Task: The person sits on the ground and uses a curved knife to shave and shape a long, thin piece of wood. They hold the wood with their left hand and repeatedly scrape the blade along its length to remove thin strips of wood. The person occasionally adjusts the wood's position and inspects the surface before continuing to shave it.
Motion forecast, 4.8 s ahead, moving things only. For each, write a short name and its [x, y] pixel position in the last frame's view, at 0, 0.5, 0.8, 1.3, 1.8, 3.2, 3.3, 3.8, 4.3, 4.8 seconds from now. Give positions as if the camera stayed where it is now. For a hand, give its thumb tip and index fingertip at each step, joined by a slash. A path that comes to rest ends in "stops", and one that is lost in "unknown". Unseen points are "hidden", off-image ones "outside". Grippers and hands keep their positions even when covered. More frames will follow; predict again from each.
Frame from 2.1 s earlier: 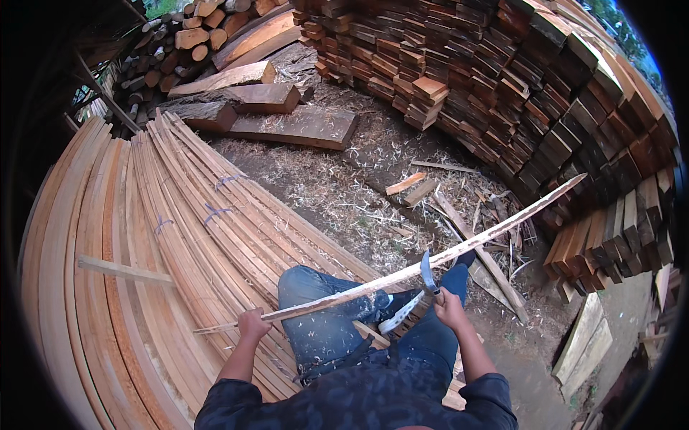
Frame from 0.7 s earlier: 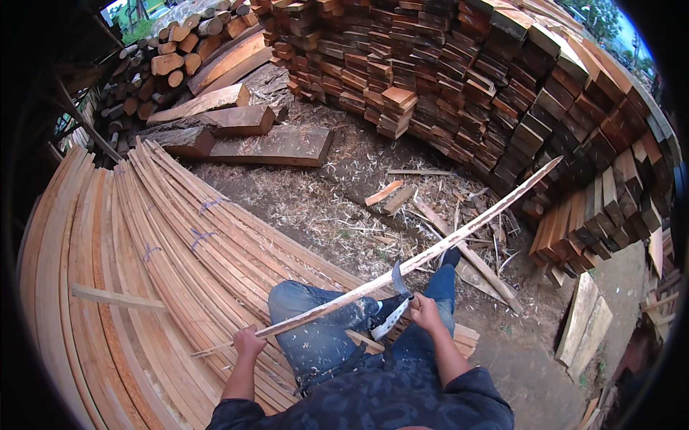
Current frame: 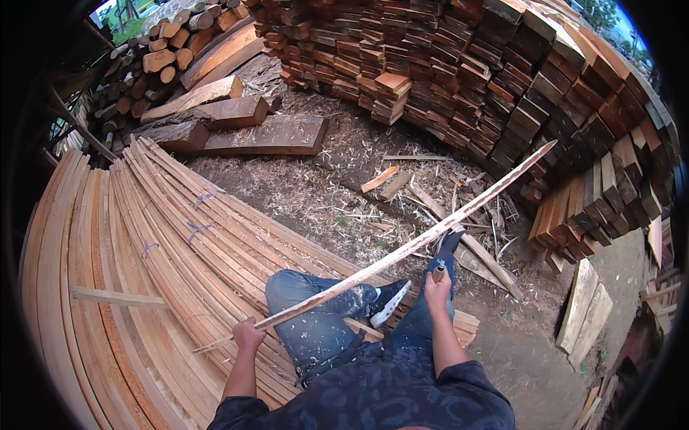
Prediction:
curved knife with wooden handle: [442, 256] [444, 245] [412, 265] [450, 247] [475, 252] [382, 297] [383, 297] [427, 247] [394, 274] [384, 286]
right hand: [420, 275]/[423, 274] [428, 269]/[433, 267] [424, 282]/[427, 276] [435, 269]/[440, 267] [442, 276]/[444, 274] [411, 304]/[405, 296] [411, 304]/[404, 296] [429, 277]/[430, 272] [408, 290]/[409, 288] [412, 294]/[411, 290]

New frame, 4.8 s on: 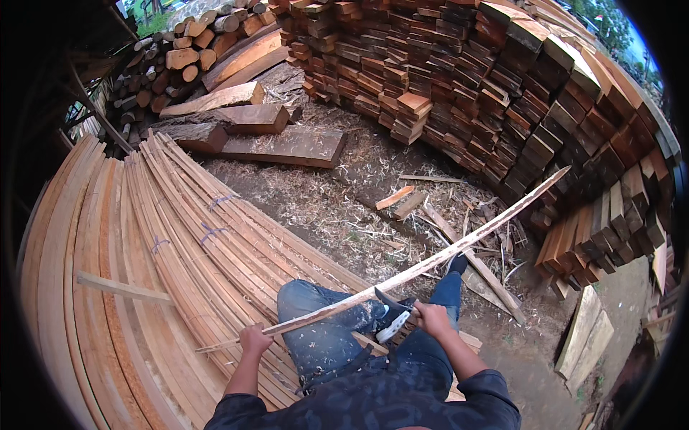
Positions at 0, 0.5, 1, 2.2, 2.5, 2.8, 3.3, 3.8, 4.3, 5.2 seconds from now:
curved knife with wooden handle: [394, 304] [402, 291] [438, 272] [421, 276] [379, 319] [385, 324] [444, 277] [426, 280] [395, 291] [393, 287]
right hand: [421, 314]/[420, 309] [419, 308]/[419, 306] [425, 296]/[427, 292] [417, 296]/[423, 296] [393, 329]/[398, 322] [399, 334]/[405, 326] [439, 299]/[441, 296] [433, 300]/[427, 305] [408, 309]/[405, 313] [409, 306]/[404, 308]

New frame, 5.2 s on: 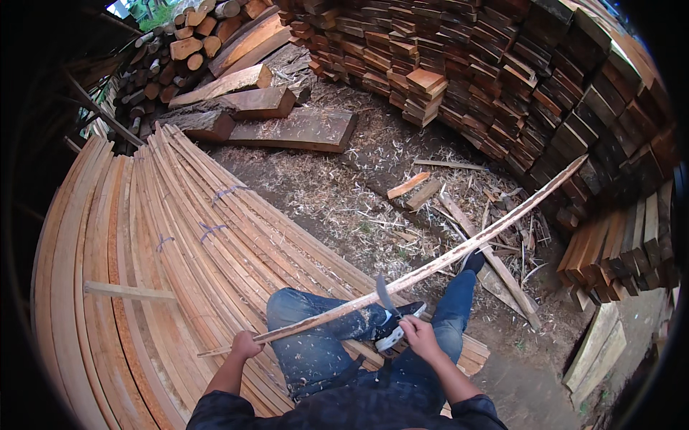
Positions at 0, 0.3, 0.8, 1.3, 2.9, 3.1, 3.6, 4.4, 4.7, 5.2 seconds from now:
long thin wooden stick: [402, 284] [399, 286] [396, 285] [393, 287] [387, 293] [384, 295] [385, 296] [385, 298] [384, 300] [388, 295]
curved knife with wooden handle: [388, 301] [377, 313] [375, 312] [374, 311] [352, 334] [375, 313] [379, 310] [376, 313] [385, 306] [386, 308]
right hand: [404, 323]/[399, 324] [392, 335]/[391, 337] [390, 335]/[389, 332] [391, 333]/[388, 332] [380, 347]/[379, 343] [401, 330]/[398, 328] [402, 329]/[399, 327] [394, 334]/[390, 332] [388, 338]/[385, 337] [401, 333]/[400, 332]

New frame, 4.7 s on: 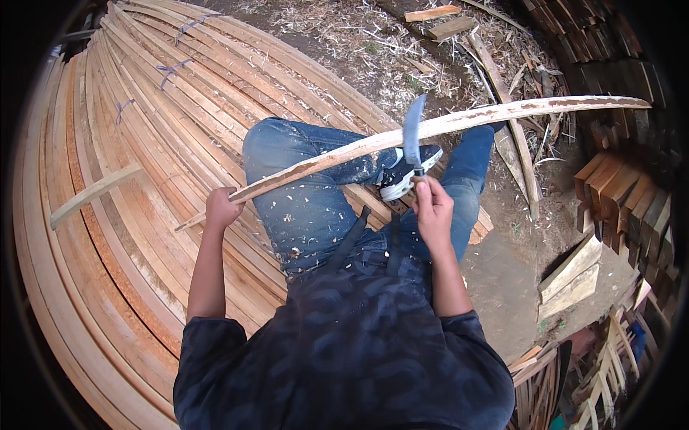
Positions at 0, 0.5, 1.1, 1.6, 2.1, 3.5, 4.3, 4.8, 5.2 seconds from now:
long thin wooden stick: [398, 137] [403, 131] [402, 132] [402, 132] [402, 131] [409, 118] [408, 119] stops
curved knife with wooden handle: [411, 148] [412, 151] [443, 139] [393, 158] [380, 164] [475, 141] [402, 146] [411, 158] [451, 135]
right hand: [412, 194]/[405, 190] [427, 189]/[424, 187] [456, 172]/[444, 167] [423, 188]/[414, 186] [411, 192]/[406, 186] [463, 176]/[452, 177] [417, 184]/[408, 184] [437, 180]/[415, 193] [435, 176]/[421, 185]

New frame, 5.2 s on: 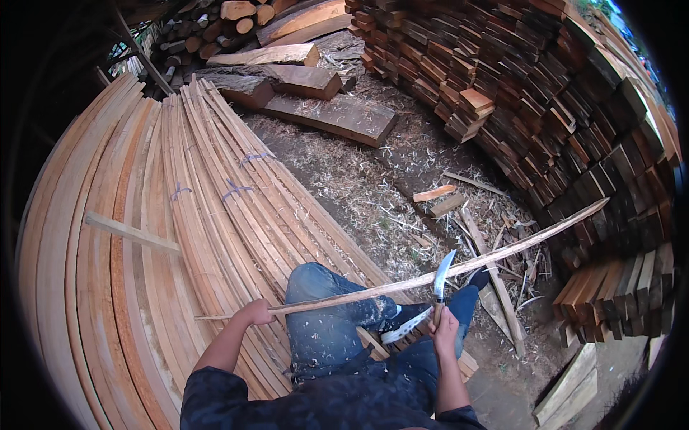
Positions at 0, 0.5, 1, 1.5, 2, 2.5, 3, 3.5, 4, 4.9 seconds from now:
curved knife with wooden handle: [439, 286] [395, 298] [452, 286] [424, 292] [399, 294] [402, 292] [407, 293] [357, 327] [381, 304] [433, 289]
right hand: [427, 314]/[416, 322] [418, 317]/[411, 325] [430, 312]/[419, 320] [416, 320]/[407, 325] [406, 322]/[400, 327] [412, 317]/[402, 323] [406, 320]/[399, 324] [385, 333]/[380, 336] [399, 325]/[396, 326] [419, 317]/[409, 323]

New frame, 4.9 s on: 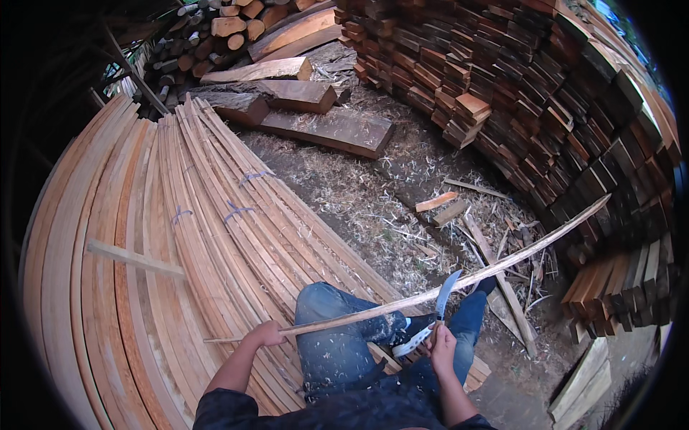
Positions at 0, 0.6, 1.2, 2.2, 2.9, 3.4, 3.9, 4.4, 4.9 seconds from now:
long thin wooden stick: [415, 300] [415, 299] [415, 298] [409, 304] [396, 312] [412, 306] [409, 302] [394, 308] [386, 310]
curved knife with wooden handle: [441, 302] [422, 303] [391, 318] [434, 307] [437, 305] [432, 298] [429, 297] [419, 314] [395, 324]
right hand: [429, 331]/[420, 337] [426, 327]/[418, 332] [404, 343]/[399, 346] [433, 333]/[423, 338] [425, 335]/[419, 344] [422, 330]/[414, 337] [422, 325]/[412, 336] [426, 330]/[410, 340] [411, 343]/[400, 348]

